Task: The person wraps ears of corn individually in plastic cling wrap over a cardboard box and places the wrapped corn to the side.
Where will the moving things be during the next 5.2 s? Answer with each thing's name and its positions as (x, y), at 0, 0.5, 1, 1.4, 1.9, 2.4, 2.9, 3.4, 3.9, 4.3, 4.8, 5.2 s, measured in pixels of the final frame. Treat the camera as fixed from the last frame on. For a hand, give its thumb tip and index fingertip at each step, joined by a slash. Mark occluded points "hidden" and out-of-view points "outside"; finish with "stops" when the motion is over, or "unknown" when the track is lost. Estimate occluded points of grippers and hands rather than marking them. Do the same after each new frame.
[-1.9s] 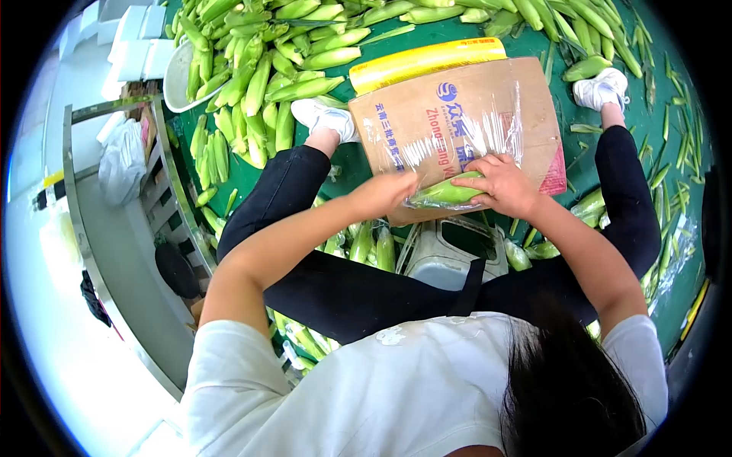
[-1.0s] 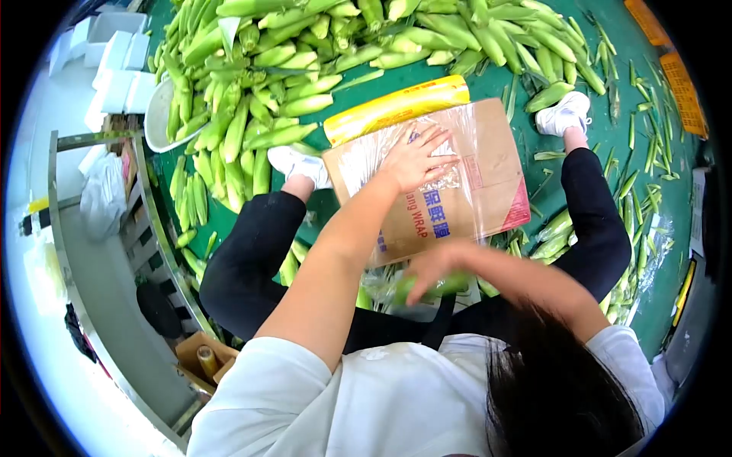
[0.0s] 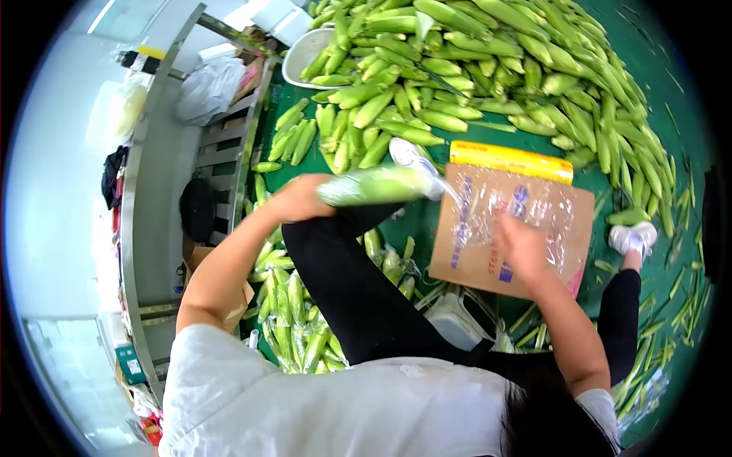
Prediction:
green ear of corn: (375, 186) (296, 199) hidden hidden hidden hidden hidden hidden hidden hidden hidden hidden
green ear of corn: (376, 151) (376, 151) (410, 133) (520, 222) (507, 204) (495, 241) (511, 221) (495, 314) (451, 225) (282, 284) hidden hidden
green ear of corn: (374, 109) (374, 109) (374, 109) (374, 109) (374, 109) (374, 109) (374, 109) (374, 109) (374, 109) (374, 109) (374, 109) (484, 151)
left hand: (329, 210)/(332, 193) (313, 175)/(317, 166) (405, 146)/(398, 131) (500, 224)/(517, 199) (489, 232)/(491, 223) (484, 222)/(492, 208) (536, 197)/(547, 184) (499, 292)/(524, 283) (400, 219)/(402, 204) (261, 285)/(263, 275) (355, 128)/(361, 141) (451, 165)/(452, 151)
right hand: (500, 232)/(501, 217) (570, 248)/(576, 241) (559, 260)/(567, 259) (572, 244)/(574, 244) (523, 231)/(527, 202) (522, 231)/(526, 212) (503, 231)/(500, 205) (510, 313)/(484, 304) (455, 249)/(449, 213) (520, 226)/(519, 220) (556, 250)/(557, 243) (557, 247)/(569, 248)

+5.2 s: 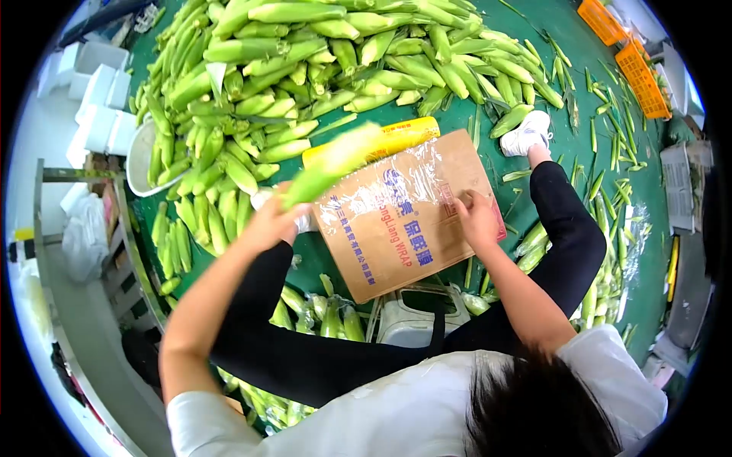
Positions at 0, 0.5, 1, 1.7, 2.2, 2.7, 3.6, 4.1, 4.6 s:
green ear of corn: (329, 167) (379, 180) (372, 189) (392, 187) (425, 343) (562, 303) hidden hidden hidden
green ear of corn: hidden hidden (271, 188) (271, 188) (271, 188) (271, 188) (396, 188) (381, 191) (389, 213)
left hand: (304, 206)/(298, 189) (363, 198)/(357, 170) (347, 220)/(347, 215) (392, 133)/(398, 122) (425, 221)/(438, 201) (322, 198)/(314, 179) (372, 205)/(372, 173) (364, 226)/(361, 221) (377, 180)/(374, 153)
right hand: (456, 203)/(469, 194) (409, 181)/(406, 167) (402, 202)/(381, 175) (383, 202)/(377, 179) (428, 347)/(411, 337) (561, 327)/(556, 302) (453, 185)/(456, 188) (407, 204)/(393, 179) (401, 193)/(397, 180)

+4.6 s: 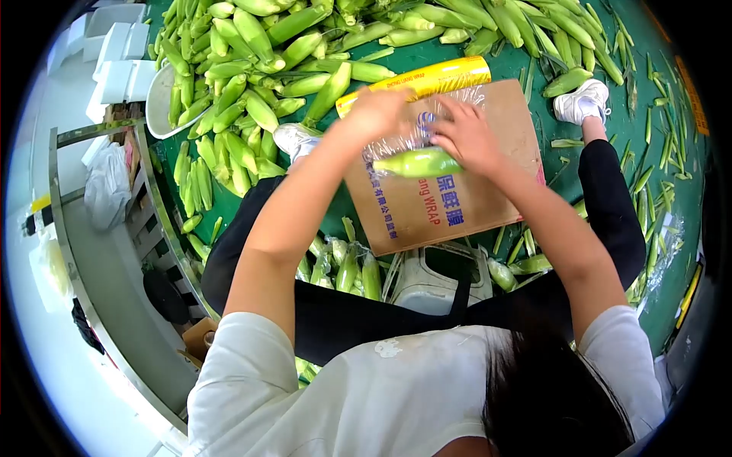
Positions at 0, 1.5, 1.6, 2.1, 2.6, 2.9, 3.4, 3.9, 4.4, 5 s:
green ear of corn: (420, 163) (558, 359) (582, 362) hidden hidden hidden hidden hidden hidden hidden
green ear of corn: (328, 94) (328, 94) (328, 94) (333, 87) (431, 99) (458, 149) (428, 147) (435, 165) (443, 185) (551, 285)
left hand: (409, 123)/(408, 92) (486, 271)/(485, 262) (459, 244)/(459, 232) (330, 115)/(310, 96) (409, 125)/(399, 90) (431, 167)/(447, 135) (389, 193)/(387, 186) (424, 119)/(419, 90) (464, 146)/(484, 134) (501, 257)/(493, 212)
right hand: (436, 143)/(433, 127) (575, 375)/(554, 341) (573, 385)/(573, 355) (601, 327)/(616, 317) (510, 175)/(509, 179) (501, 158)/(506, 151) (451, 167)/(438, 137) (449, 122)/(451, 105) (431, 214)/(419, 190) (576, 276)/(538, 246)

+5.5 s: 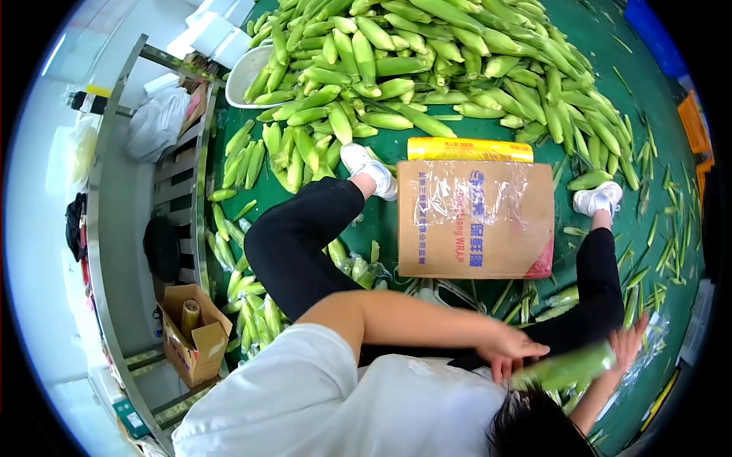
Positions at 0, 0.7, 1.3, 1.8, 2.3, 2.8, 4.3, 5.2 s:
green ear of corn: (420, 119) (431, 113) (480, 193) (468, 202) (470, 209) (460, 248) hidden hidden
green ear of corn: (340, 123) (340, 123) (340, 123) (340, 123) (340, 123) (340, 123) (344, 117) (462, 187)
left hand: (542, 331)/(534, 346) (421, 129)/(415, 113) (463, 206)/(477, 179) (434, 214)/(432, 210) (482, 150)/(479, 127) (503, 204)/(517, 197) (344, 107)/(354, 118) (442, 224)/(451, 206)
right hand: (611, 335)/(616, 321) (592, 271)/(597, 259) (496, 201)/(504, 194) (477, 217)/(474, 195) (480, 178)/(486, 166) (454, 261)/(453, 253) (604, 322)/(611, 313) (466, 203)/(464, 171)

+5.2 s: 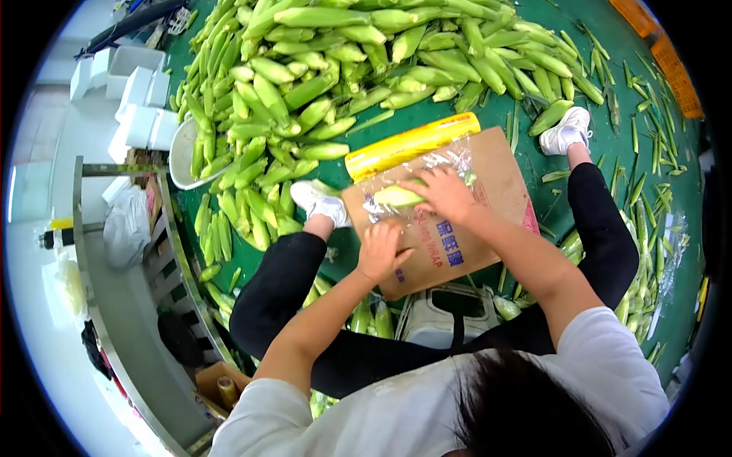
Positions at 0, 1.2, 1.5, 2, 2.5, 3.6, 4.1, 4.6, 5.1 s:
green ear of corn: (409, 194) (425, 239) (462, 334) (483, 326) hidden hidden hidden hidden hidden
green ear of corn: hidden hidden hidden (233, 231) (257, 200) (365, 127) (422, 189) (402, 206) (410, 191)
left hand: (404, 240)/(404, 220) (453, 186)/(464, 174) (460, 222)/(474, 202) (447, 308)/(475, 282) (273, 189)/(276, 193) (391, 164)/(374, 142) (423, 208)/(414, 180) (367, 256)/(358, 235) (370, 252)/(375, 249)
right hand: (419, 209)/(403, 180) (438, 265)/(429, 248) (458, 344)/(443, 325) (498, 339)/(486, 299) (592, 371)/(607, 359) (504, 194)/(501, 195) (429, 200)/(424, 179) (415, 202)/(412, 186) (428, 192)/(422, 176)

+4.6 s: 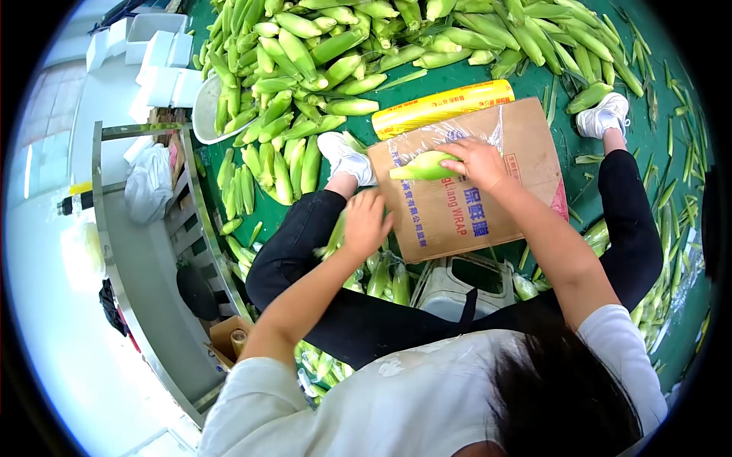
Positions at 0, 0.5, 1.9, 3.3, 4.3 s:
green ear of corn: (430, 167) (439, 151) (488, 339) hidden hidden
green ear of corn: (310, 166) (310, 166) (310, 166) (313, 155) (451, 164)
left hand: (390, 217)/(382, 194) (393, 213)/(398, 210) (499, 197)/(518, 178) (335, 138)/(340, 140) (436, 218)/(438, 198)
right hand: (444, 165)/(441, 148) (458, 155)/(454, 138) (473, 347)/(454, 335) (622, 355)/(639, 342) (465, 177)/(454, 145)

